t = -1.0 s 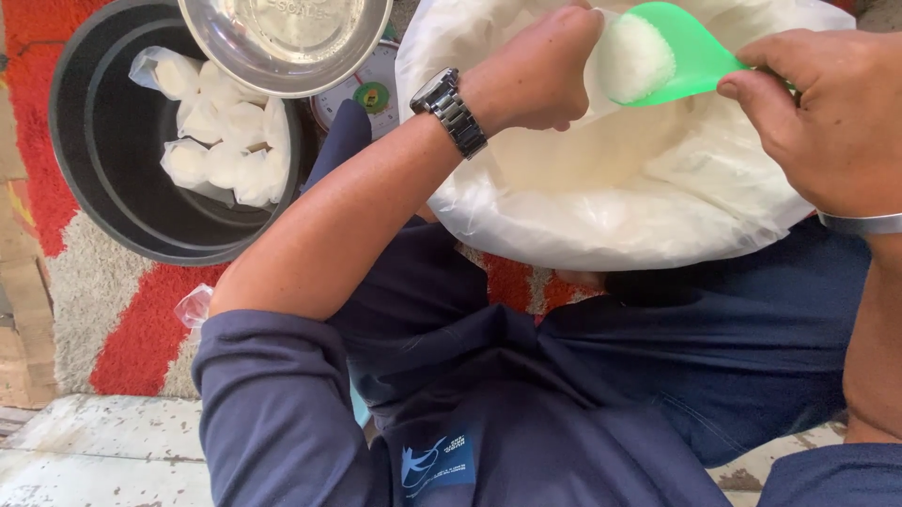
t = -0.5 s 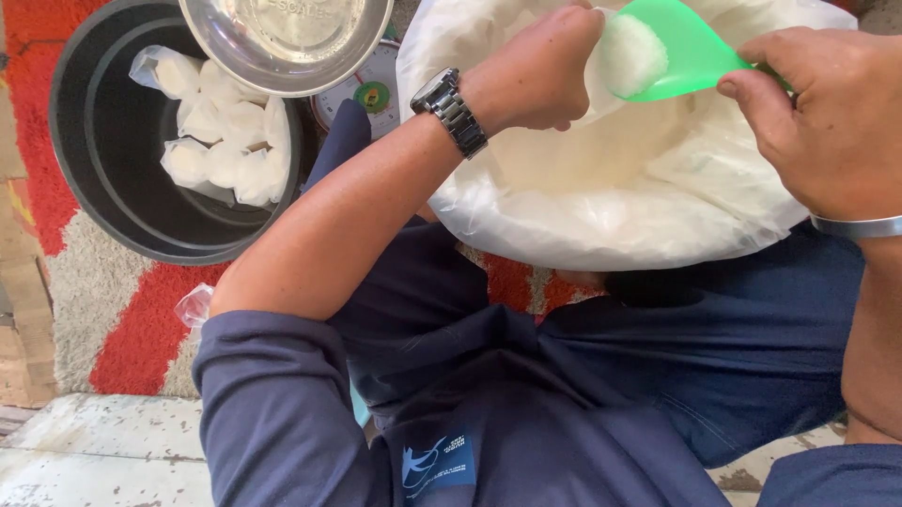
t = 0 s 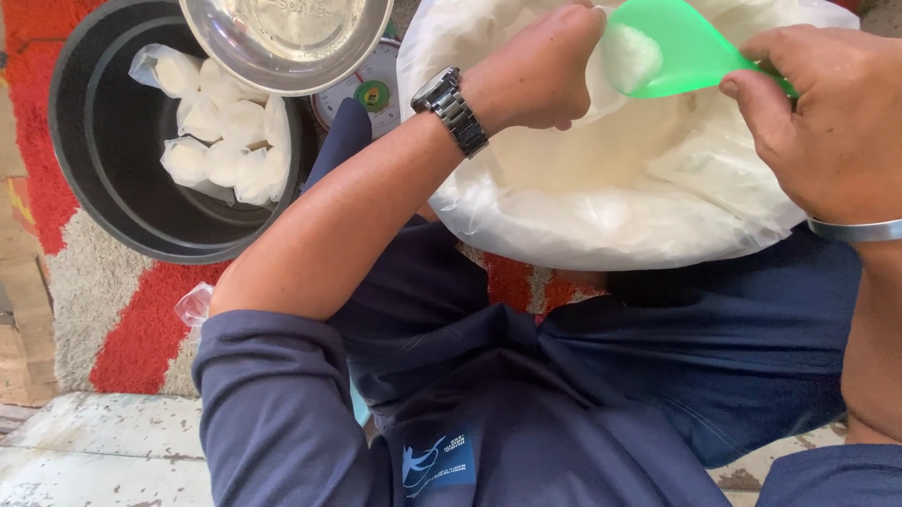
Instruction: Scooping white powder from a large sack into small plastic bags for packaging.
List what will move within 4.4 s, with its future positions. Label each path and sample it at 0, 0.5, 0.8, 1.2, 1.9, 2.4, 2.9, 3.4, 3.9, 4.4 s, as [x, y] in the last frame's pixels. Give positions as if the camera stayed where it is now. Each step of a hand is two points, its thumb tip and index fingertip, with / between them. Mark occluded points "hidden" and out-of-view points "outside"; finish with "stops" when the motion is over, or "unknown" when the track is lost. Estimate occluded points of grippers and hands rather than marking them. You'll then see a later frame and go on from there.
green plastic scoop: [675, 51] [667, 41] [718, 30] [641, 97] [596, 154] [709, 78] [668, 65] stops
small clear plastic bag: [599, 79] [597, 73] [599, 63] [602, 60] [601, 61] [608, 67] [597, 76] stops
left hand: [560, 102]/[585, 53] [555, 95]/[587, 38] [550, 92]/[563, 56] [553, 90]/[570, 48] [553, 98]/[568, 51] [560, 99]/[574, 53] [565, 99]/[583, 53] stops
right hand: [738, 75]/[748, 57] [734, 84]/[742, 54] [768, 72]/[776, 43] [675, 108]/[684, 111] [661, 141]/[657, 141] [803, 87]/[795, 77] [744, 71]/[740, 66] [744, 67]/[741, 66] [744, 68]/[746, 60] [743, 67]/[748, 61]

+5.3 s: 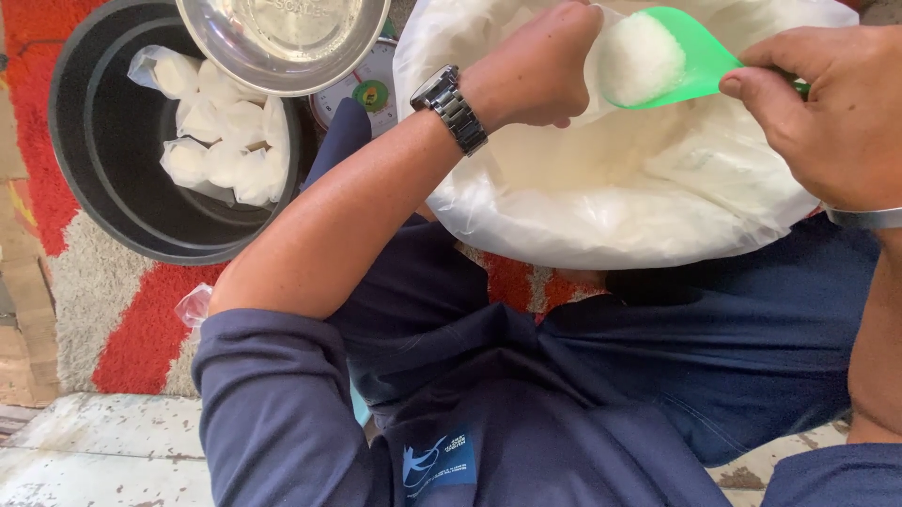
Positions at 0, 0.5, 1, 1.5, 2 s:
green plastic scoop: [672, 61] [674, 58] [670, 54] [673, 45] [730, 30]
left hand: [560, 96]/[591, 49] [559, 99]/[583, 52] [558, 98]/[583, 51] [558, 93]/[589, 44] [543, 83]/[566, 41]
right hand: [739, 68]/[740, 65] [737, 71]/[745, 62] [734, 71]/[746, 60] [739, 83]/[744, 56] [785, 64]/[799, 33]

